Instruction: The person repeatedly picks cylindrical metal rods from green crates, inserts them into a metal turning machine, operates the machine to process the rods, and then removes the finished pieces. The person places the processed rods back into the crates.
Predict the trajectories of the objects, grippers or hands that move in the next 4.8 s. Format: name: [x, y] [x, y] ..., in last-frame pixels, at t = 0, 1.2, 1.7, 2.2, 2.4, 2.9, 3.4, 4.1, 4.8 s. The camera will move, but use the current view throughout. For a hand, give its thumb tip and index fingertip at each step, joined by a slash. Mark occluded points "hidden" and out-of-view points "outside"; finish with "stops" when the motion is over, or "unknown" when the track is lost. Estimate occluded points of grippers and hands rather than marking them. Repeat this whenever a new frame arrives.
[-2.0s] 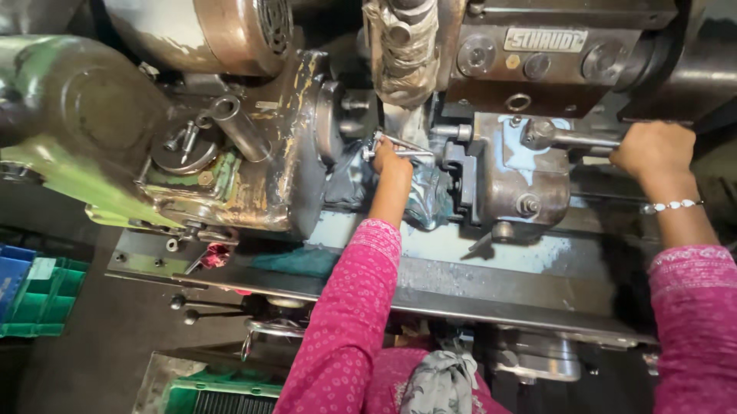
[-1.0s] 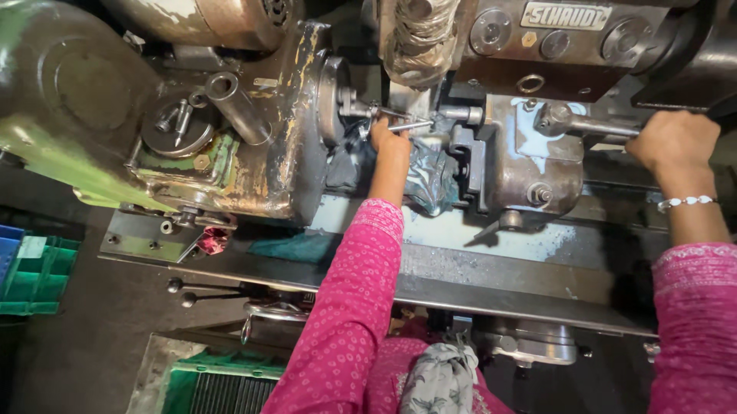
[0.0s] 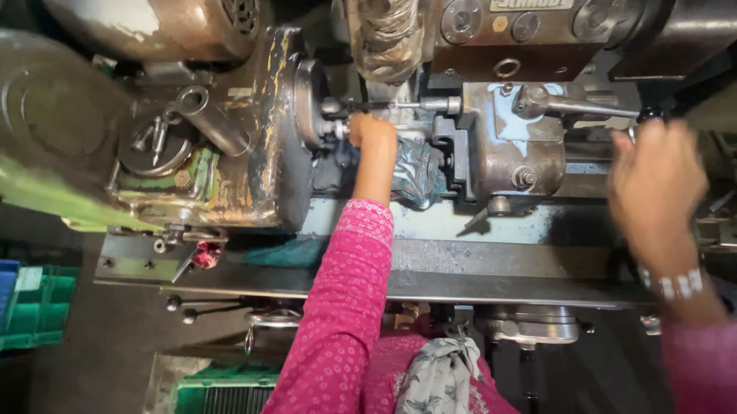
steel rod: [394, 132] outside outside outside outside hidden hidden hidden hidden
metal driving dog collar: [342, 130] outside outside [298, 413] [343, 393] [374, 380] [340, 394] outside outside
small metal wrench key: hidden [306, 395] [310, 404] [314, 413] [359, 392] [387, 378] [354, 390] outside outside
left hand: [352, 107]/[355, 106] [293, 408]/[283, 410] outside outside/[295, 403] [259, 413]/[242, 395] outside outside outside/[278, 411] outside
right hand: [615, 164]/[644, 168] [315, 385]/[316, 395] [315, 402]/outside [305, 413]/[308, 406] [351, 392]/[357, 384] [380, 379]/[388, 373] [347, 391]/[352, 385] outside outside

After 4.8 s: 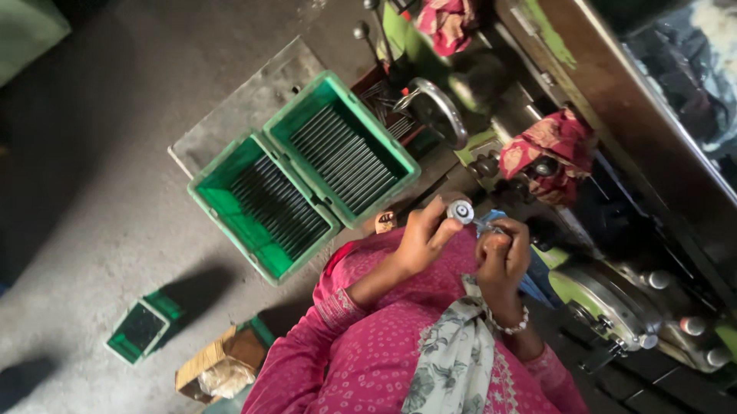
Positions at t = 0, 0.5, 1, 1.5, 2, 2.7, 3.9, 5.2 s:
steel rod: [454, 215] [469, 251] [460, 258] [477, 266] [502, 240] [615, 226] outside [726, 83]
metal driving dog collar: [461, 212] [481, 249] [491, 222] [511, 231] [514, 223] [644, 216] outside [721, 15]
small metal wrench key: [488, 228] [487, 255] [519, 243] [536, 260] [580, 274] [684, 269] outside hidden
left hand: [461, 220]/[463, 200] [477, 271]/[483, 234] [480, 204]/[479, 239] [522, 246]/[514, 244] [535, 245]/[517, 250] [649, 226]/[623, 240] outside outside
right hand: [498, 233]/[493, 228] [485, 240]/[478, 250] [521, 260]/[532, 243] [538, 285]/[552, 280] [588, 276]/[621, 275] [682, 264]/[689, 276] outside outside

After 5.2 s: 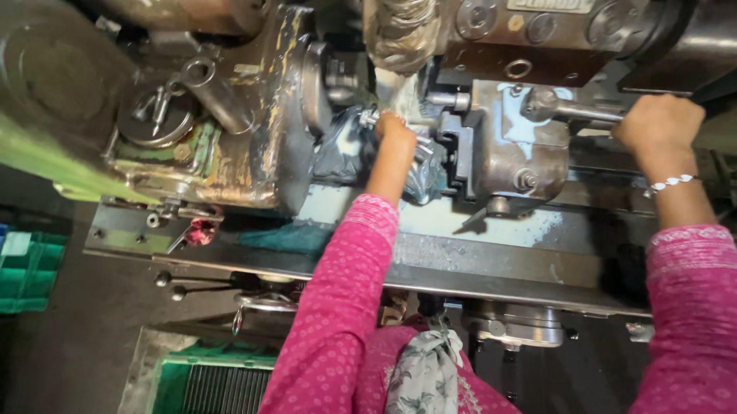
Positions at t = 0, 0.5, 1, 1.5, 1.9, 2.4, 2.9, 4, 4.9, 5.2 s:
steel rod: [415, 122] [397, 124] [400, 127] [401, 125] [395, 118] [390, 107] [352, 142] outside outside outside
steel rod: [415, 143] [399, 135] [398, 121] [398, 118] [392, 109] [391, 98] [398, 95] [398, 95] hidden hidden
metal driving dog collar: [368, 117] [357, 128] [369, 113] [369, 115] [363, 106] [356, 97] [348, 89] hidden hidden hidden
metal driving dog collar: hidden [368, 113] [357, 131] [357, 131] [349, 127] [348, 122] [346, 105] outside outside outside
small metal wrench key: hidden hidden hidden hidden hidden hidden hidden [275, 406] outside [329, 387]
left hand: [385, 110]/[388, 112] [375, 112]/[375, 111] [375, 108]/[377, 106] [376, 107]/[373, 106] [372, 102]/[366, 101] [366, 99]/[366, 97] [366, 114]/[353, 113] outside [260, 407]/[259, 404] [214, 394]/[204, 378]
right hand: [621, 125]/[641, 120] [616, 122]/[639, 119] [616, 128]/[639, 121] [615, 131]/[641, 123] [617, 135]/[641, 129] [612, 119]/[642, 106] [563, 335]/[571, 332] [281, 397]/[282, 409] outside/[258, 408] [323, 389]/[332, 382]

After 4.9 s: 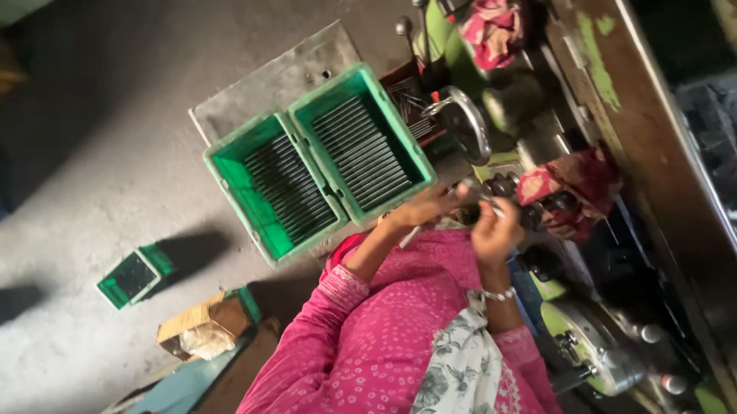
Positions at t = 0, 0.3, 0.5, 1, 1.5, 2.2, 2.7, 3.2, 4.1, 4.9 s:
steel rod: [419, 228] [363, 144] [362, 145] hidden hidden hidden hidden hidden hidden hidden
steel rod: hidden hidden hidden [285, 186] [367, 175] [480, 233] [488, 274] [474, 245] [564, 228] outside
metal driving dog collar: [470, 191] [517, 222] [515, 235] [502, 244] [466, 219] [495, 223] [498, 277] [509, 216] [578, 215] outside
small metal wrench key: [492, 205] [535, 235] [533, 249] [520, 239] [484, 228] [510, 250] [500, 287] [546, 249] [660, 296] outside
left hand: [459, 196]/[442, 191] [371, 148]/[377, 128] [374, 156]/[374, 134] [294, 190]/[295, 176] [369, 174]/[370, 171] [486, 216]/[489, 230] [493, 285]/[510, 269] [498, 201]/[490, 231] [587, 238]/[579, 239] outside
right hand: [487, 202]/[493, 197] [532, 233]/[538, 234] [530, 244]/[536, 247] [514, 231]/[519, 231] [484, 227]/[488, 224] [505, 249]/[516, 248] [505, 270]/[492, 280] [539, 258]/[557, 247] [668, 303]/[702, 313] outside

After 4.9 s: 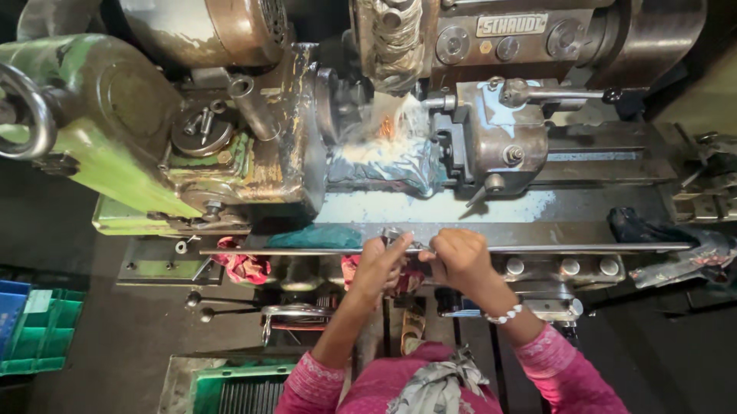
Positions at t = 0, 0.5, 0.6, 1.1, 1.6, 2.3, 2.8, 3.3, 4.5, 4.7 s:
tailstock lever with black knob: [564, 94] [564, 94] [564, 94] [564, 94] [550, 88] [550, 101] [547, 105] stops
steel rod: hidden hidden hidden hidden [386, 101] [389, 114] [406, 139] [402, 141] [392, 131] [395, 131]
steel rod: [389, 251] [398, 214] [402, 215] [377, 216] [391, 168] [407, 126] [410, 149] [397, 131] [387, 123] [389, 123]
metal driving dog collar: hidden hidden hidden hidden hidden [356, 119] [371, 136] [361, 144] stops
metal driving dog collar: [390, 236] [398, 198] [402, 199] [368, 173] [380, 130] [371, 121] [370, 123] [370, 125] [363, 119] [364, 119]
small metal wrench key: [421, 248] [437, 216] [441, 218] hidden hidden hidden hidden hidden hidden hidden
left hand: [404, 234]/[397, 254] [414, 210]/[408, 231] [420, 208]/[412, 229] [384, 192]/[383, 195] [391, 144]/[394, 145] [385, 114]/[384, 117] [378, 129]/[383, 132] [373, 126]/[375, 127] [371, 122]/[366, 119] [371, 124]/[369, 123]
right hand: [416, 252]/[436, 252] [437, 213]/[447, 218] [438, 214]/[453, 218] [527, 149]/[539, 160] [563, 99]/[597, 85] [575, 102]/[586, 96] [571, 108]/[586, 102] stops

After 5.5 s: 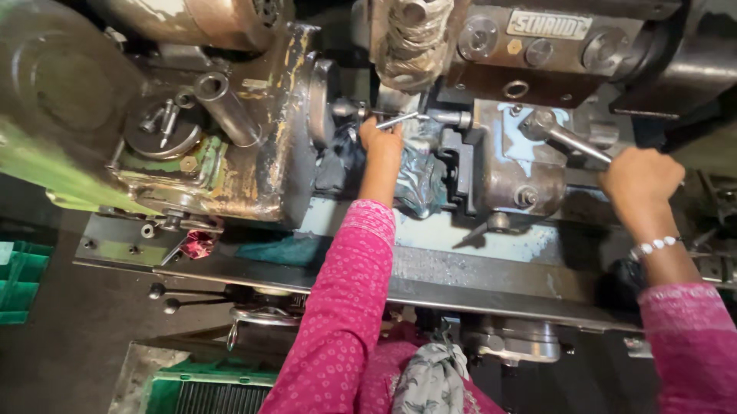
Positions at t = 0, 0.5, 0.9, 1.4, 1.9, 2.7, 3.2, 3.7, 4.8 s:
tailstock lever with black knob: [582, 144] [597, 142] [605, 140] [605, 140] hidden hidden hidden hidden hidden
steel rod: [395, 120] [402, 126] [398, 140] [191, 352] outside outside outside outside hidden
metal driving dog collar: [355, 133] [360, 136] [347, 130] [199, 327] outside outside [280, 376] [341, 398] outside
small metal wrench key: hidden hidden hidden hidden [288, 378] [295, 376] [300, 375] [355, 397] outside
left hand: [371, 113]/[379, 110] [364, 114]/[375, 109] [365, 106]/[375, 106] [224, 319]/[220, 306] [260, 406]/[256, 408] outside [221, 385]/[213, 378] outside/[216, 404] outside
right hand: [604, 180]/[628, 176] [626, 155]/[664, 151] [575, 346]/[570, 345] [482, 307]/[482, 295] [296, 373]/[293, 385] [251, 411]/outside [294, 379]/[303, 368] [349, 400]/[359, 394] outside

